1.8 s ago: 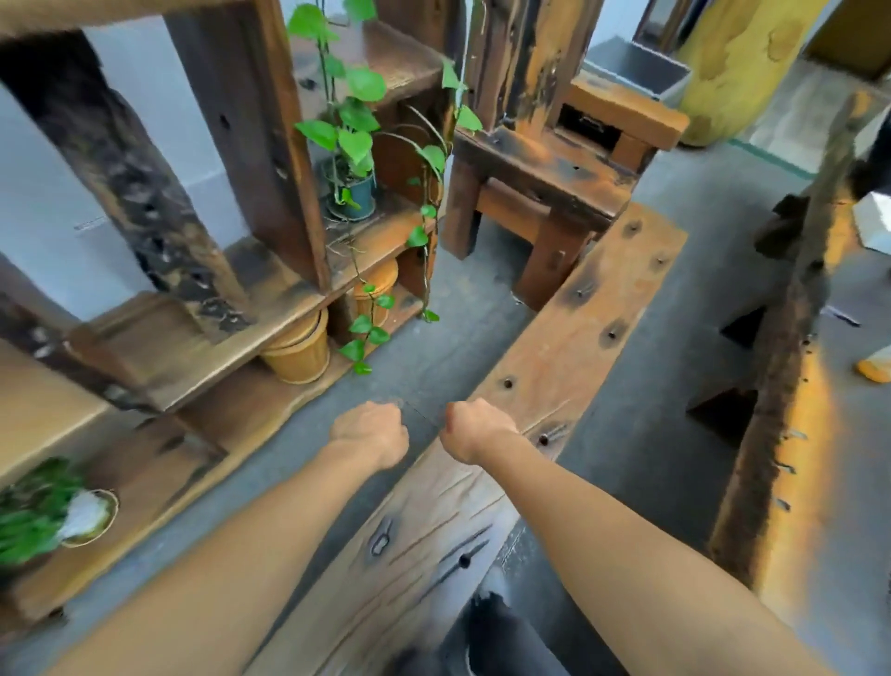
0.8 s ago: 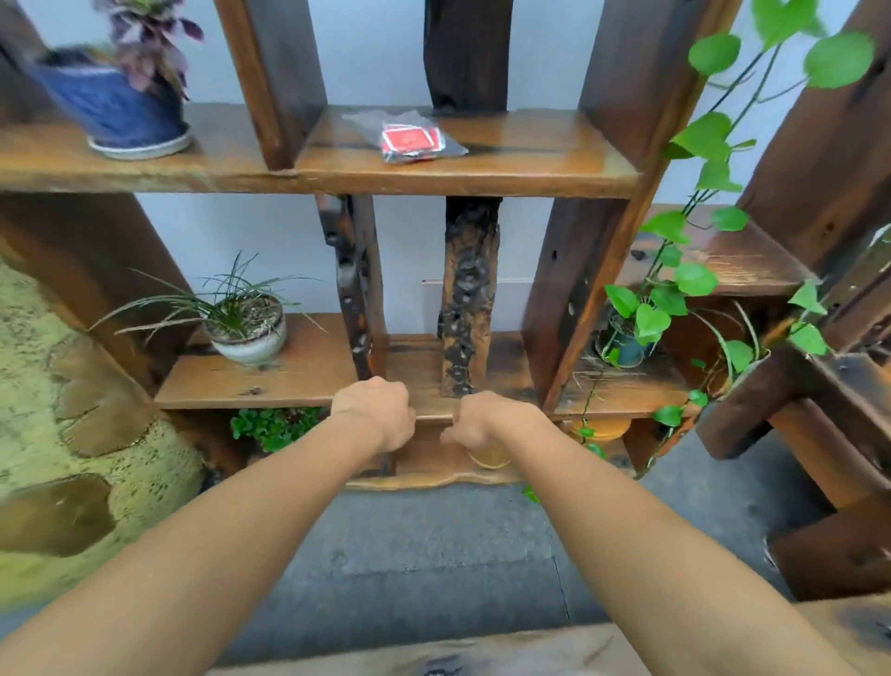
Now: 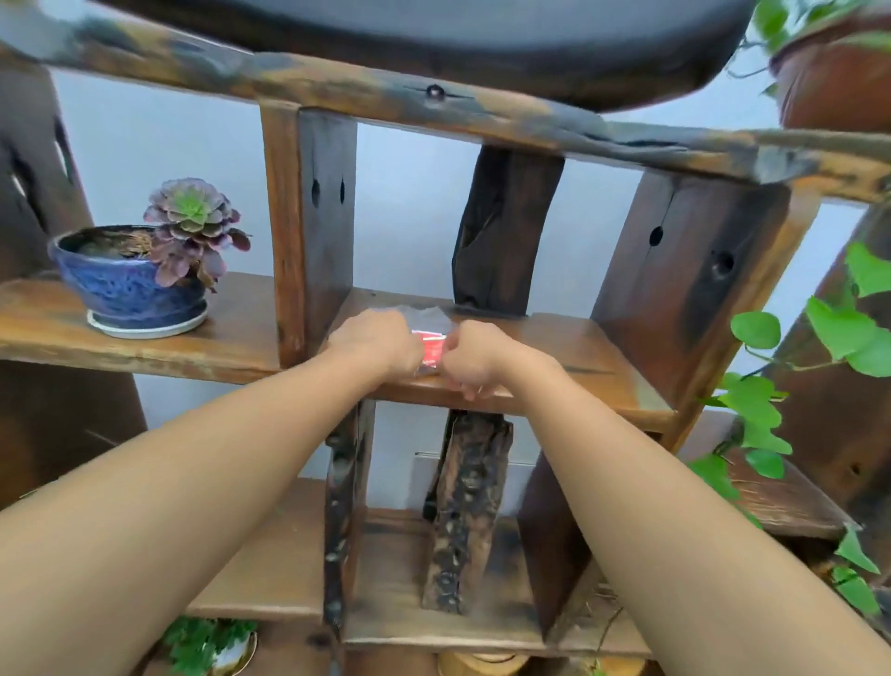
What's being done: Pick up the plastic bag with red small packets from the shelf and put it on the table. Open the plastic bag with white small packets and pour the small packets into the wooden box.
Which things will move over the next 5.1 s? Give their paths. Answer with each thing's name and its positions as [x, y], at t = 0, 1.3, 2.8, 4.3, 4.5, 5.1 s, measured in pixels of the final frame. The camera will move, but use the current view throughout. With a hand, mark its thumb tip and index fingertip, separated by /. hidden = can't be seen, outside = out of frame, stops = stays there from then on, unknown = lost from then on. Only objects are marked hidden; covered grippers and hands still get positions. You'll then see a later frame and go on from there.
clear zip bag for red packets: [427, 339] [486, 519] hidden hidden hidden hidden
bunch of red packets: [430, 350] [470, 555] hidden hidden hidden hidden
left hand: [417, 335]/[395, 340] [435, 485]/[464, 517] unknown
right hand: [449, 363]/[448, 374] [502, 491]/[494, 490] unknown

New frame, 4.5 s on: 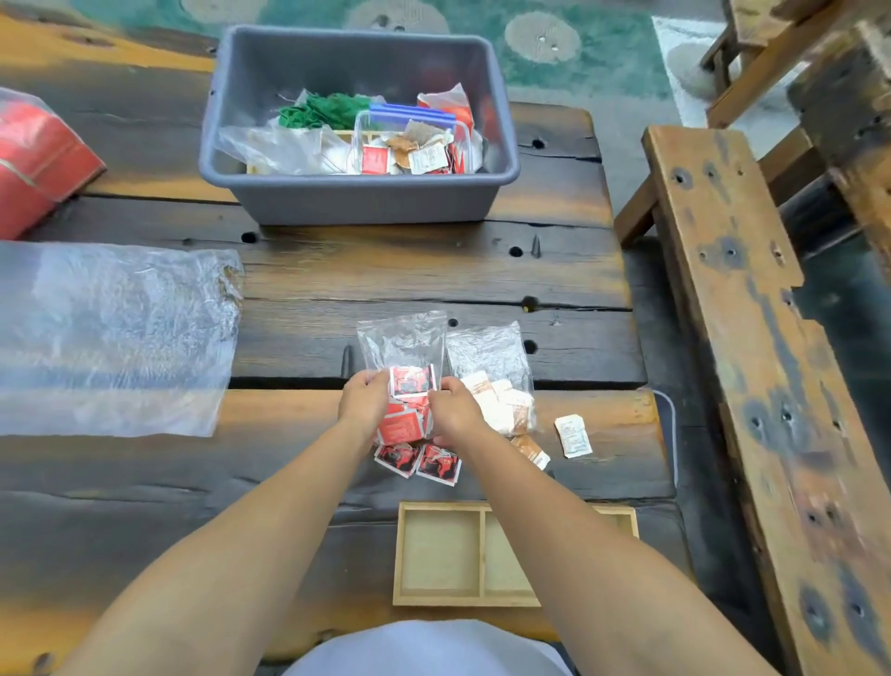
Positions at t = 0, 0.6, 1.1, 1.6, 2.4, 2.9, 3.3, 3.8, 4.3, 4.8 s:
clear zip bag for white packets: [491, 376] [491, 376] [491, 376] [492, 374] [519, 431] [550, 495] [554, 509] [585, 496] [573, 484] [595, 481]
bunch of white and brown packets: [498, 404] [498, 404] [498, 404] [497, 404] [517, 460] [535, 488] [551, 514] [586, 503] [574, 489] [604, 517]
left hand: [391, 374]/[397, 384] [379, 371]/[384, 376] [464, 410]/[466, 418] [484, 377]/[456, 377] [500, 422]/[517, 441] [553, 546]/[547, 529] [553, 526]/[548, 513] [570, 492]/[570, 478] [567, 460]/[569, 479] [634, 441]/[644, 450]
right hand: [433, 394]/[424, 389] [436, 394]/[439, 382] [529, 414]/[524, 406] [520, 374]/[538, 337] [544, 419]/[539, 432] [548, 508]/[545, 506] [584, 523]/[584, 538] [637, 502]/[646, 532] [629, 480]/[606, 486] [626, 517]/[596, 468]

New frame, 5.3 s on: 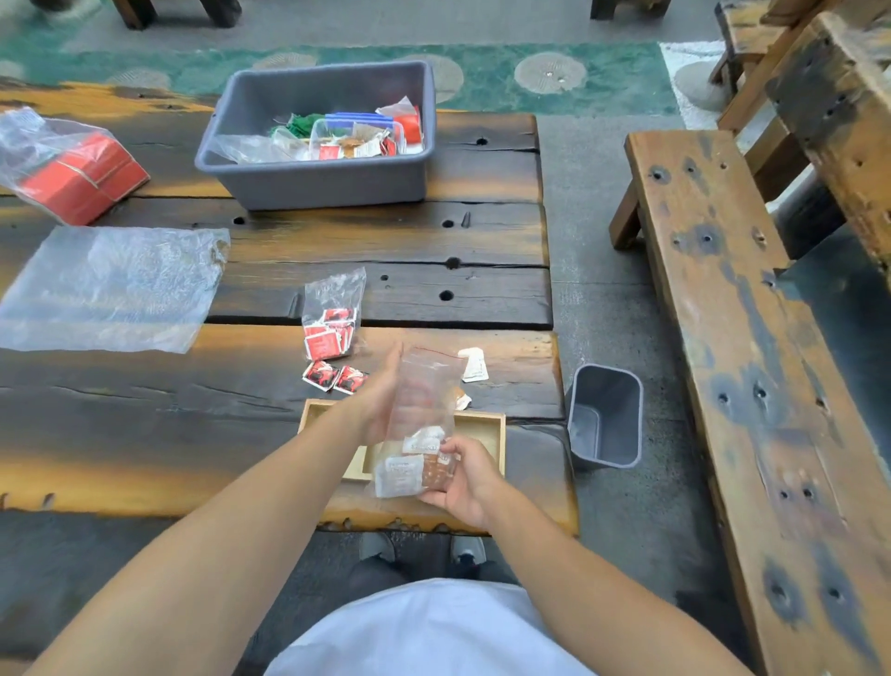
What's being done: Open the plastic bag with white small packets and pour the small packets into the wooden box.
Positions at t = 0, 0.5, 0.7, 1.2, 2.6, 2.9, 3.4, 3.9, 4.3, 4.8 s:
clear zip bag for white packets: [418, 422] [427, 457] [425, 459] [444, 457] [458, 447] [472, 421] [498, 340] [486, 282] [423, 272] [417, 301]
bunch of white and brown packets: [415, 466] [421, 483] [412, 478] [451, 451] [474, 441] [476, 448] [463, 450] stops
left hand: [399, 339]/[436, 396] [450, 430]/[429, 453] [444, 446]/[420, 450] [453, 429]/[425, 437] [485, 397]/[469, 411] [488, 380]/[474, 391] [492, 293]/[480, 312] [449, 281]/[442, 301] [394, 279]/[398, 291] [389, 323]/[390, 320]
right hand: [436, 453]/[416, 448] [440, 487]/[415, 478] [427, 482]/[389, 482] [439, 477]/[399, 465] [437, 442]/[420, 424] [447, 428]/[423, 407] [486, 371]/[471, 356] [520, 307]/[510, 295] [456, 291]/[453, 285] [445, 308]/[445, 302]

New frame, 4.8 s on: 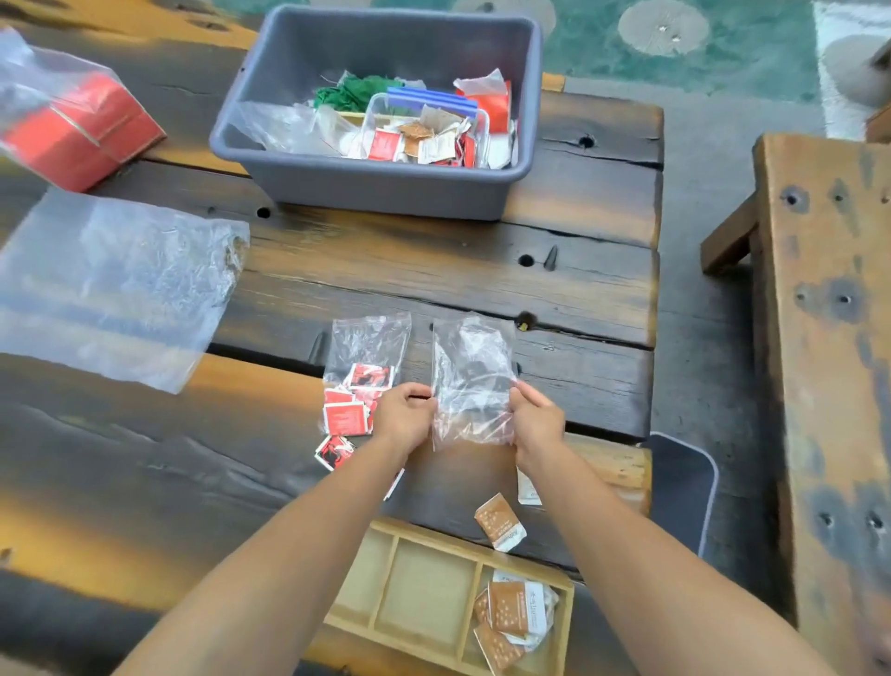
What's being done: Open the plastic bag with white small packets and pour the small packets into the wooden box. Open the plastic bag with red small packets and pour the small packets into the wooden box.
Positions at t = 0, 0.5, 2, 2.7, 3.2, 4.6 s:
clear zip bag for red packets: [362, 375] [353, 367] [326, 432] [390, 531] [393, 596] [402, 647]
bunch of red packets: [355, 400] [356, 409] hidden [374, 495] [400, 574] [395, 613]
left hand: [433, 407]/[434, 399] [389, 337]/[390, 342] [356, 439]/[335, 422] [337, 465]/[340, 476] [351, 535]/[320, 562] [395, 606]/[376, 597]
right hand: [509, 396]/[509, 383] [477, 350]/[474, 339] [345, 415]/[347, 416] [486, 503]/[477, 518] [462, 591]/[439, 496] [406, 654]/[355, 644]

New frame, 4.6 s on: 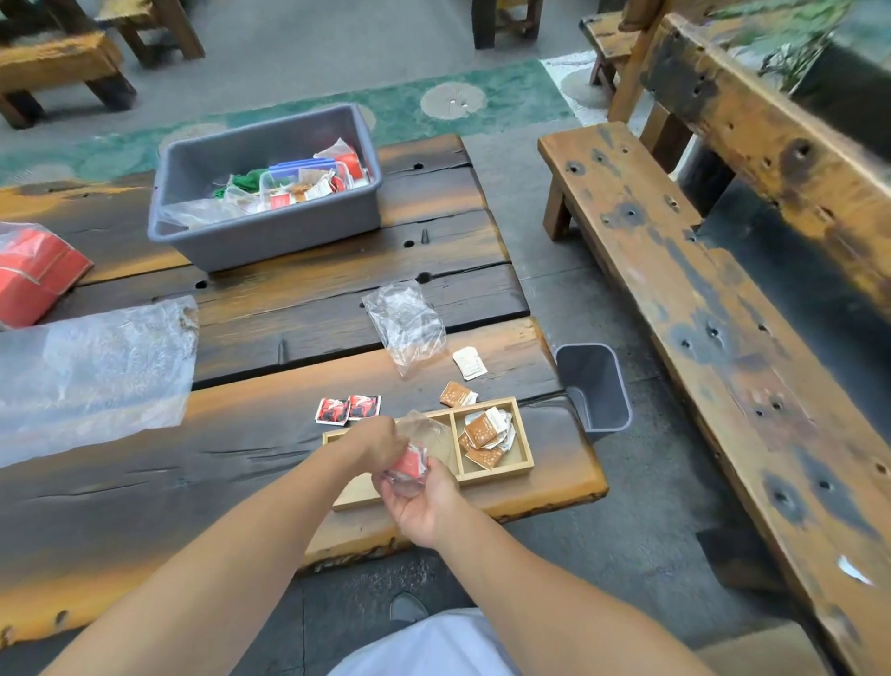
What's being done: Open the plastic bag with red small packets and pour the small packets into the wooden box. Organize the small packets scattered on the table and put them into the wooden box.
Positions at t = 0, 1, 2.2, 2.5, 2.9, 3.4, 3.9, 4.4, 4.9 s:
clear zip bag for red packets: [415, 450] [416, 447] [382, 405] [393, 360] [371, 300] [390, 313] [400, 316] stops
bunch of red packets: [408, 463] [423, 442] [424, 453] stops
left hand: [401, 433]/[388, 446] [396, 428]/[382, 446] [381, 363]/[380, 370] [366, 342]/[370, 358] [346, 315]/[348, 311] [364, 324]/[365, 318] [364, 337]/[374, 348] [386, 361]/[348, 355] [388, 360]/[351, 360]
right hand: [418, 452]/[384, 462] [418, 448]/[390, 450] [382, 405]/[357, 404] [393, 359]/[387, 357] [396, 314]/[392, 296] [413, 307]/[420, 309] [448, 325]/[454, 327] [466, 359]/[468, 360] [463, 360]/[469, 352]

